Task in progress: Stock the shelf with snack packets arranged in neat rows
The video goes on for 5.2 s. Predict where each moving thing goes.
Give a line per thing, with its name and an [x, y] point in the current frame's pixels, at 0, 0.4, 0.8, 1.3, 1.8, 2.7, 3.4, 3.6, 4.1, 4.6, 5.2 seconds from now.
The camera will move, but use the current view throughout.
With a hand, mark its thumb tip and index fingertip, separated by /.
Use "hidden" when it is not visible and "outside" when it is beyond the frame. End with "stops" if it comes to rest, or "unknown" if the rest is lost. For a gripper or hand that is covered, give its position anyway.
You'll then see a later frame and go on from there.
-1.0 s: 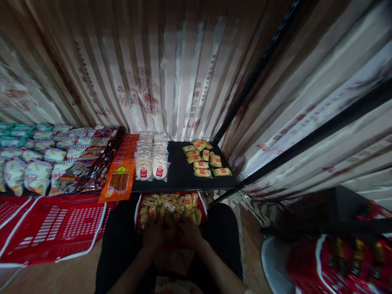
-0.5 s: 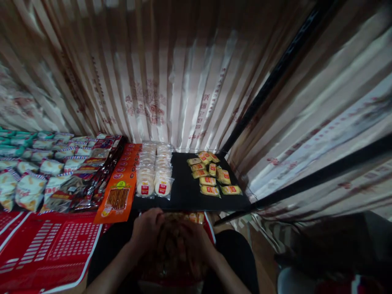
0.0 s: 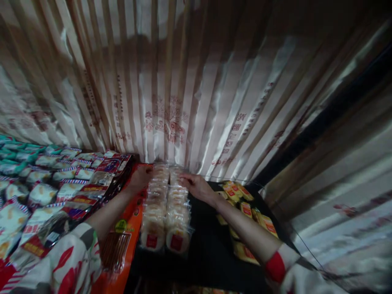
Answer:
right hand: [181, 180]/[176, 180] [169, 160]/[166, 161] [168, 162]/[167, 164] [170, 163]/[168, 163] [167, 165]/[168, 167] [166, 168]/[166, 169] [168, 166]/[167, 167] [166, 171]/[167, 172] [166, 171]/[168, 172] [165, 176]/[166, 175] [165, 174]/[166, 175]

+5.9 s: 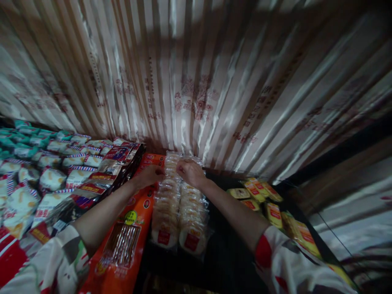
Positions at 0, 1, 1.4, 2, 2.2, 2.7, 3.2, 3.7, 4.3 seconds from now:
left hand: [164, 177]/[163, 178] [163, 180]/[161, 181] [162, 181]/[158, 186] [161, 181]/[159, 185] [162, 188]/[158, 194] [164, 189]/[163, 189] [155, 199]/[157, 198] [156, 195]/[155, 194] [154, 203]/[154, 205]
right hand: [179, 171]/[178, 171] [174, 181]/[175, 181] [176, 183]/[177, 184] [175, 186]/[176, 187] [175, 186]/[175, 186] [174, 192]/[176, 193] [174, 193]/[175, 193] [171, 199]/[174, 202] [169, 207]/[172, 205]

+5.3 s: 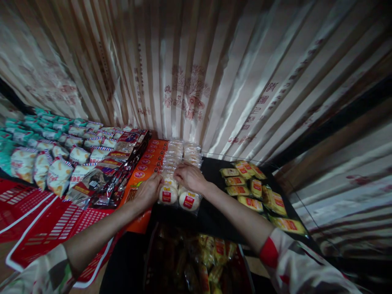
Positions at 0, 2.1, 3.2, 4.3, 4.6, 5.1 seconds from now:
left hand: [162, 184]/[163, 185] [190, 144]/[190, 145] [188, 148]/[188, 148] [189, 146]/[188, 146] [188, 149]/[187, 151] [188, 148]/[186, 151]
right hand: [176, 176]/[178, 180] [199, 147]/[200, 148] [199, 148]/[199, 149] [198, 150]/[200, 156] [198, 152]/[199, 154] [201, 155]/[203, 155]

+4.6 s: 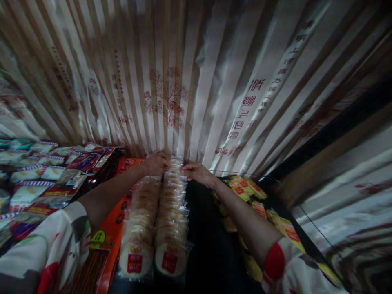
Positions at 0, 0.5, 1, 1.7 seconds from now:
left hand: [167, 167]/[166, 170] [166, 166]/[165, 170] [165, 171]/[165, 174] [167, 175]/[166, 178]
right hand: [178, 172]/[180, 173] [182, 176]/[185, 174] [182, 172]/[184, 170] [182, 180]/[182, 182]

